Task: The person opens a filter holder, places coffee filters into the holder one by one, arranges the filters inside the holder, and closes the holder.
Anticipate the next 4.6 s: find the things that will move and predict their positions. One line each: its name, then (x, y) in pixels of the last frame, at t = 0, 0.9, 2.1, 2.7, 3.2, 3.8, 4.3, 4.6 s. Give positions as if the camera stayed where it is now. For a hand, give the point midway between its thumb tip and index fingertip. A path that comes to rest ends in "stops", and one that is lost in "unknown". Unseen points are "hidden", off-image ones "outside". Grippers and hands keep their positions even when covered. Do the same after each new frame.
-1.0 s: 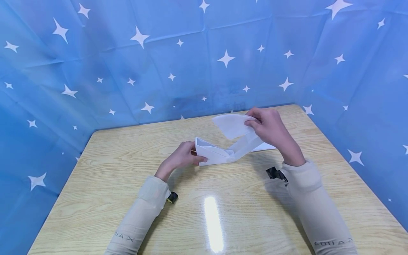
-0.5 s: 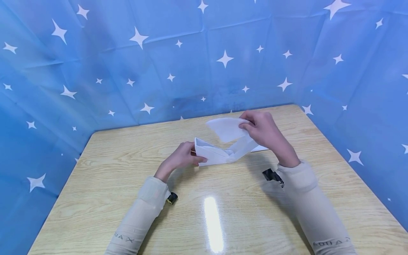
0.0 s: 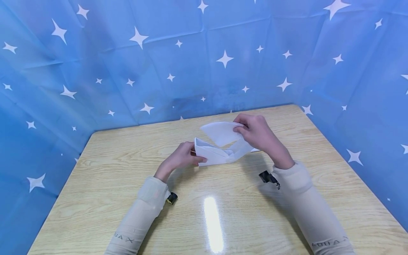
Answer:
white paper coffee filter: (223, 132) (217, 138) (213, 141) (214, 142) (213, 143) stops
right hand: (238, 128) (231, 134) (228, 139) stops

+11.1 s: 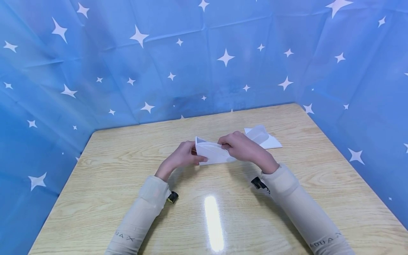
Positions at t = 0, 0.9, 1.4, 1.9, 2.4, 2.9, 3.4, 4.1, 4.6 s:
right hand: (229, 148) (229, 148) (229, 149) (228, 149) (231, 150) (230, 152) (228, 152) (229, 147) (235, 138)

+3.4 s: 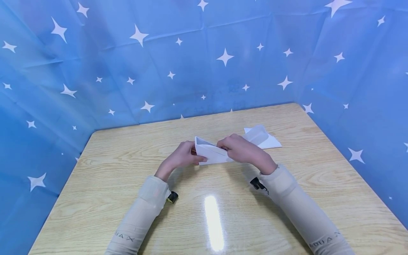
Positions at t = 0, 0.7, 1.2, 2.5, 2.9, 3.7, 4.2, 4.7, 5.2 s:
right hand: (228, 151) (229, 147) (235, 138) (253, 118) (258, 116) (265, 122) (270, 130) (268, 132) (269, 134)

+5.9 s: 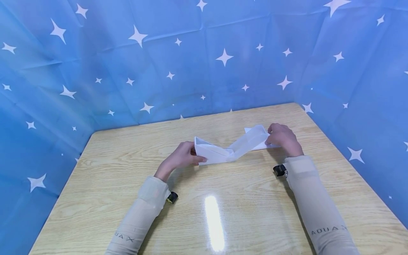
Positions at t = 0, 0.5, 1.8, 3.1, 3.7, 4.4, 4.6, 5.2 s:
white paper coffee filter: (261, 139) (261, 137) (259, 139) (261, 135) (261, 132) (260, 128) (260, 127) (259, 123)
right hand: (273, 137) (272, 139) (275, 135) (282, 134) (278, 133) (279, 128) (278, 126) (278, 122)

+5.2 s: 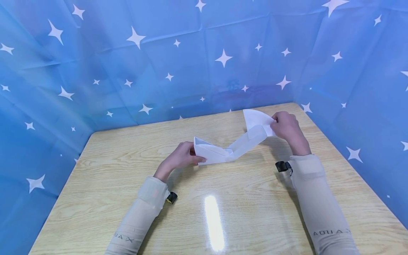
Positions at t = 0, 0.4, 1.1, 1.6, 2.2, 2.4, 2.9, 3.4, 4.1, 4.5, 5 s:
white paper coffee filter: (259, 124) (258, 121) (257, 116) (257, 112) (252, 110) (251, 110) (247, 110) (239, 115) (229, 121) (225, 124) (220, 128)
right hand: (278, 122) (278, 118) (277, 113) (278, 109) (272, 107) (272, 106) (267, 107) (258, 111) (248, 116) (244, 119) (239, 122)

